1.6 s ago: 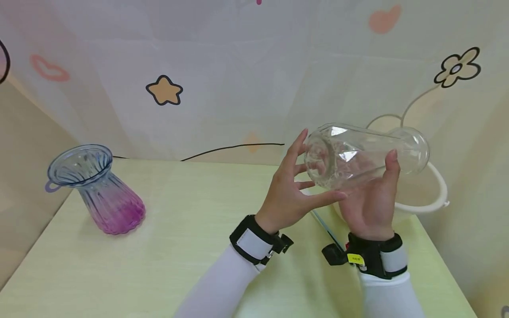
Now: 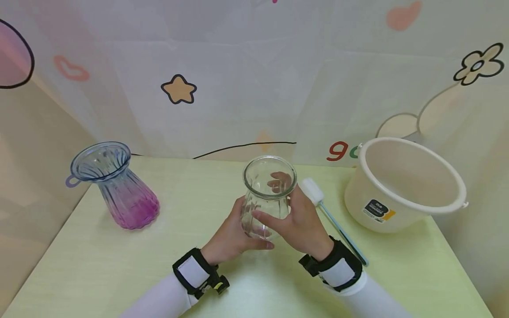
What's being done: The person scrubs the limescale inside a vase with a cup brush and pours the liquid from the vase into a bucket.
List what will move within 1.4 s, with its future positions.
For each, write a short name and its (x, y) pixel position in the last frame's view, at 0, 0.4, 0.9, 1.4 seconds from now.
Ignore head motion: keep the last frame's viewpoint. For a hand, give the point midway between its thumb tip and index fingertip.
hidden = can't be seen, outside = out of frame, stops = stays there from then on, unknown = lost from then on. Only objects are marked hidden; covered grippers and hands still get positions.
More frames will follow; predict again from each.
clear glass vase: (266, 201) (259, 193) (224, 169) (194, 156)
left hand: (268, 214) (260, 204) (230, 181) (202, 168)
right hand: (265, 190) (258, 185) (227, 162) (199, 149)

